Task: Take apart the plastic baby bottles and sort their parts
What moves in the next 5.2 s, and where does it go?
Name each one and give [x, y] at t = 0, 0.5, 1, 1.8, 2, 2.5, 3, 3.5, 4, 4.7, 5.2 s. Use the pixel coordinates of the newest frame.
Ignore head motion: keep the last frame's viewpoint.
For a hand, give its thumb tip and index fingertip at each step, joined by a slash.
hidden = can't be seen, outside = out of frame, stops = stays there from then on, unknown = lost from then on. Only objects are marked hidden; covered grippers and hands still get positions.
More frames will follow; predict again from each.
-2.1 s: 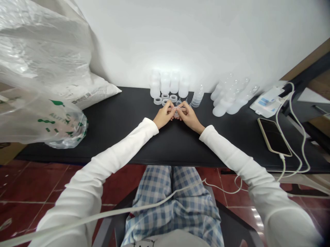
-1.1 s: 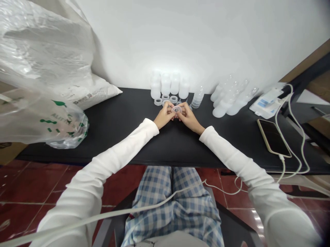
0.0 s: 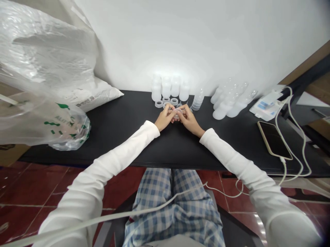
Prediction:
frosted plastic baby bottle: [156, 91] [156, 91] [156, 91] [156, 91] [155, 88] [166, 105] [166, 112] [166, 115] [167, 113] [168, 112] [170, 113]
left hand: [179, 111]/[174, 111] [180, 112]/[175, 113] [178, 111]/[175, 110] [163, 95]/[151, 87] [160, 94]/[153, 89] [162, 109]/[165, 99] [168, 119]/[168, 106] [168, 121]/[168, 110] [168, 120]/[168, 108] [169, 119]/[168, 106] [171, 119]/[172, 107]
right hand: [176, 112]/[178, 112] [177, 112]/[179, 113] [177, 113]/[181, 109] [180, 110]/[183, 111] [179, 111]/[181, 107] [182, 111]/[182, 106] [184, 112]/[180, 113] [182, 116]/[178, 119] [182, 114]/[179, 111] [178, 117]/[176, 106] [178, 118]/[180, 112]

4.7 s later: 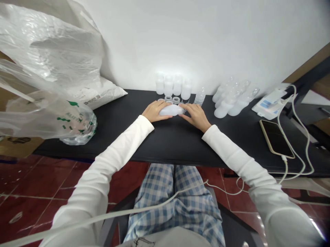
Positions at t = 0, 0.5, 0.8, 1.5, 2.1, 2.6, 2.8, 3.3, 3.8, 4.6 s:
clear bottle teat with screw ring: [181, 110] [183, 111] [185, 109] [177, 98] [182, 105] [180, 105] [181, 106] [180, 109] [180, 110] [186, 112]
frosted plastic baby bottle: [170, 110] [172, 111] [173, 109] [166, 101] [170, 106] [168, 106] [169, 107] [168, 110] [169, 111] [175, 112]
clear dome bottle cap: [202, 91] [202, 91] [202, 91] [202, 91] [203, 94] [196, 102] [189, 108] [186, 110] [187, 110] [192, 112]
left hand: [171, 117]/[170, 104] [173, 117]/[174, 105] [173, 115]/[174, 103] [169, 106]/[164, 95] [173, 112]/[170, 101] [170, 112]/[169, 101] [171, 113]/[170, 102] [170, 117]/[171, 104] [171, 117]/[171, 105] [175, 117]/[175, 105]
right hand: [180, 115]/[178, 105] [180, 116]/[182, 110] [181, 114]/[183, 108] [197, 100]/[196, 91] [198, 98]/[198, 95] [192, 103]/[201, 94] [184, 110]/[187, 101] [182, 115]/[179, 110] [180, 116]/[184, 108] [193, 101]/[188, 109]

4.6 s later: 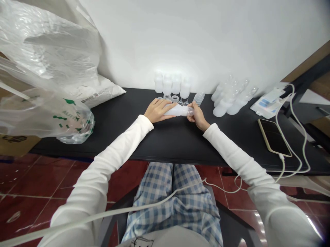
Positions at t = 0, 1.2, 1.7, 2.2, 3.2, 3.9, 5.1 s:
clear bottle teat with screw ring: [185, 110] [184, 112] [188, 104] [215, 93] hidden [219, 93] [219, 93]
frosted plastic baby bottle: [174, 110] [174, 113] [177, 109] [207, 104] [211, 104] stops
clear dome bottle cap: [190, 110] [188, 112] [193, 102] [218, 88] hidden [221, 88] [221, 88]
translucent screw ring: hidden [160, 100] [160, 100] [160, 100] [161, 101] [165, 103] [181, 110]
left hand: [174, 116]/[174, 104] [176, 119]/[175, 107] [176, 117]/[177, 105] [172, 110]/[173, 110] [161, 107]/[164, 100] [169, 103]/[165, 101] [183, 113]/[184, 106]
right hand: [192, 99]/[187, 108] [187, 105]/[188, 110] [180, 110]/[186, 101] [205, 98]/[214, 85] [213, 92]/[220, 81] [181, 113]/[178, 109] [182, 108]/[186, 104]

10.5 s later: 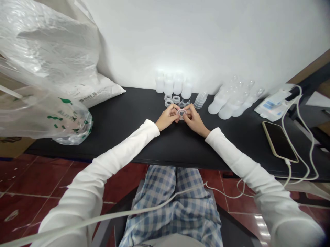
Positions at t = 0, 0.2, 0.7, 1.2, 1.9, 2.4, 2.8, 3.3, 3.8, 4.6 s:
translucent screw ring: [181, 113] [181, 114] [181, 115] [181, 115] [180, 114] [185, 111] [185, 110] [187, 104] [185, 107] [180, 110]
clear silicone teat: [181, 113] [181, 114] [181, 115] [182, 115] [181, 111] [188, 109] [188, 108] [190, 105] [188, 108] [184, 110]
frosted plastic baby bottle: [160, 83] [160, 83] [160, 83] [160, 83] [160, 83] [159, 83] [158, 82] [171, 104] [171, 108] [167, 111]
left hand: [183, 115]/[179, 111] [183, 116]/[178, 112] [183, 115]/[178, 114] [184, 114]/[178, 113] [179, 113]/[177, 109] [160, 92]/[154, 83] [162, 88]/[155, 86] [165, 110]/[168, 99] [170, 114]/[171, 104] [167, 102]/[166, 111]
right hand: [180, 112]/[184, 112] [180, 113]/[184, 113] [180, 112]/[185, 114] [180, 112]/[184, 114] [182, 112]/[183, 111] [188, 107]/[189, 109] [188, 107]/[188, 109] [189, 107]/[191, 103] [188, 110]/[186, 108] [186, 113]/[183, 113]

